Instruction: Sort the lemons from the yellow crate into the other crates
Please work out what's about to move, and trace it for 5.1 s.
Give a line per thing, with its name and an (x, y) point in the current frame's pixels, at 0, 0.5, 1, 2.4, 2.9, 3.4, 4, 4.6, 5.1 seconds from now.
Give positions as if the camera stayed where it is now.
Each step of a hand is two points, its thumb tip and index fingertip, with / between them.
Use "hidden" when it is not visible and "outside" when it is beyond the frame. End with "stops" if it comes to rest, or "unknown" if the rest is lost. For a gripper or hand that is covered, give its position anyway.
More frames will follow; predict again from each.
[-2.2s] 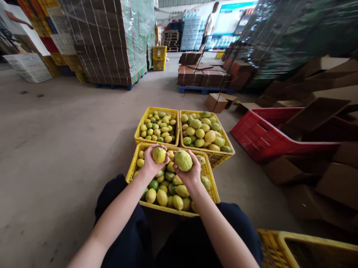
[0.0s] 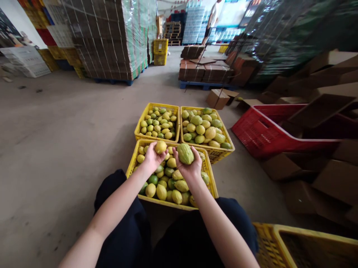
small yellow lemon: (161, 147) (157, 189) hidden hidden hidden hidden hidden hidden hidden
wrinkled light green lemon: (185, 154) (204, 151) (208, 151) hidden (197, 120) stops
left hand: (159, 144)/(164, 143) (163, 186)/(161, 183) (151, 124)/(151, 123) (148, 164)/(149, 162) (150, 163)/(149, 161) (155, 166)/(151, 164) (145, 177)/(145, 172) (147, 165)/(148, 164) (152, 174)/(149, 163)
right hand: (189, 147)/(185, 145) (210, 144)/(202, 140) (213, 144)/(207, 140) unknown

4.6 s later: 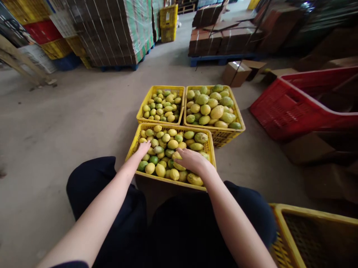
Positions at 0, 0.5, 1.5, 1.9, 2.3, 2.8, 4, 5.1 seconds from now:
large oval yellow lemon: hidden hidden (187, 139) (190, 138) (194, 136) (187, 136) (187, 136) (171, 134)
large round dark green lemon: hidden hidden hidden hidden hidden hidden (172, 138) (155, 133)
left hand: (150, 148)/(151, 147) (154, 155)/(152, 146) (159, 133)/(162, 138) (161, 157)/(160, 155) (147, 158)/(147, 155) (141, 172)/(146, 163) (173, 131)/(174, 131) (151, 124)/(155, 120)
right hand: (176, 160)/(177, 154) (173, 159)/(175, 151) (190, 130)/(185, 132) (193, 128)/(189, 132) (197, 126)/(193, 129) (190, 128)/(186, 130) (190, 125)/(188, 127) (175, 123)/(170, 125)

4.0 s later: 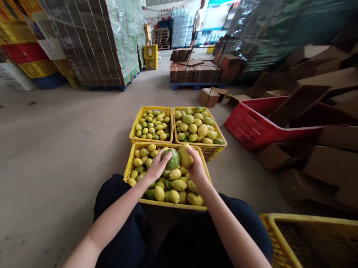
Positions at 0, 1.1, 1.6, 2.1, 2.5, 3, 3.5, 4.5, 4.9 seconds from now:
large oval yellow lemon: (185, 156) (168, 155) (169, 154) (168, 157) (168, 157) (167, 158) (169, 158) (168, 155) (167, 158)
large round dark green lemon: (171, 159) (153, 154) (155, 152) (154, 153) (153, 154) (152, 154) (153, 156) (155, 154) (155, 153)
left hand: (172, 152)/(171, 151) (148, 145)/(152, 141) (148, 146)/(150, 143) (149, 144)/(153, 141) (149, 144)/(153, 141) (148, 142)/(151, 140) (150, 144)/(154, 140) (150, 146)/(153, 145) unknown
right hand: (187, 146)/(185, 148) (172, 143)/(167, 145) (173, 145)/(169, 145) (172, 146)/(166, 148) (173, 144)/(164, 147) (170, 149)/(164, 150) (171, 154)/(163, 151) (170, 149)/(167, 150) (168, 150)/(166, 150)

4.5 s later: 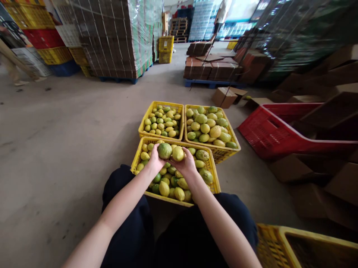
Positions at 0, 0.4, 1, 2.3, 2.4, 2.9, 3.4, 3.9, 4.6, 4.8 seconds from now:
large oval yellow lemon: (178, 153) (177, 156) (183, 154) (171, 143) (170, 142) (158, 140) (164, 146) (160, 146) (164, 144) (165, 144)
large round dark green lemon: (164, 150) (165, 150) (165, 149) (168, 155) (168, 155) (187, 147) (179, 153) (177, 153) (179, 151) (178, 151)
right hand: (180, 147)/(178, 148) (179, 148)/(177, 148) (186, 144)/(180, 144) (159, 164)/(167, 143) (159, 165)/(166, 146) (175, 151)/(187, 139) (169, 158)/(179, 142) (166, 159)/(175, 144) (181, 142)/(174, 145) (181, 142)/(174, 145)

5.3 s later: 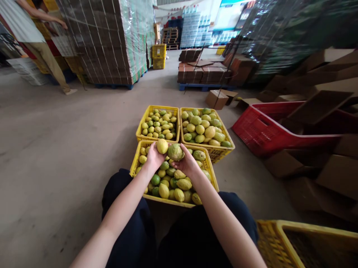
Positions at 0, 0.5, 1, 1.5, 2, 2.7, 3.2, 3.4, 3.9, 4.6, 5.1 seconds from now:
large oval yellow lemon: (162, 146) (158, 147) (156, 147) (158, 146) (159, 148) (156, 149) (152, 148) (152, 149) (156, 148) (159, 149) (169, 175)
large round dark green lemon: (176, 152) (174, 150) (174, 150) (180, 150) (182, 155) (182, 156) (166, 157) (165, 159) (177, 151) (186, 156) (192, 156)
left hand: (156, 141)/(162, 137) (153, 137)/(158, 132) (149, 133)/(155, 132) (153, 137)/(159, 133) (156, 141)/(162, 139) (154, 144)/(161, 140) (149, 139)/(155, 138) (149, 141)/(156, 140) (152, 138)/(160, 135) (156, 140)/(161, 134) (178, 170)/(178, 171)
right hand: (178, 143)/(171, 148) (172, 147)/(176, 144) (166, 158)/(176, 143) (186, 143)/(177, 143) (185, 145)/(180, 146) (182, 149)/(178, 149) (165, 151)/(163, 153) (162, 154)/(163, 153) (170, 155)/(183, 145) (190, 145)/(182, 147) (197, 149)/(194, 147)

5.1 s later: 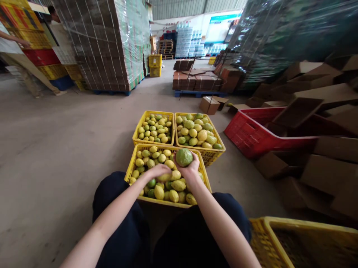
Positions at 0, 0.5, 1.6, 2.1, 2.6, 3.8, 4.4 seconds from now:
large oval yellow lemon: (164, 176) (157, 188) hidden hidden hidden hidden hidden
large round dark green lemon: (184, 157) (194, 152) (182, 167) (200, 153) hidden hidden hidden
left hand: (172, 171)/(172, 172) (163, 176)/(161, 176) (155, 175)/(155, 171) (150, 166)/(150, 164) unknown
right hand: (189, 150)/(186, 149) (200, 148)/(196, 143) (187, 158)/(184, 158) (199, 147)/(199, 148) unknown

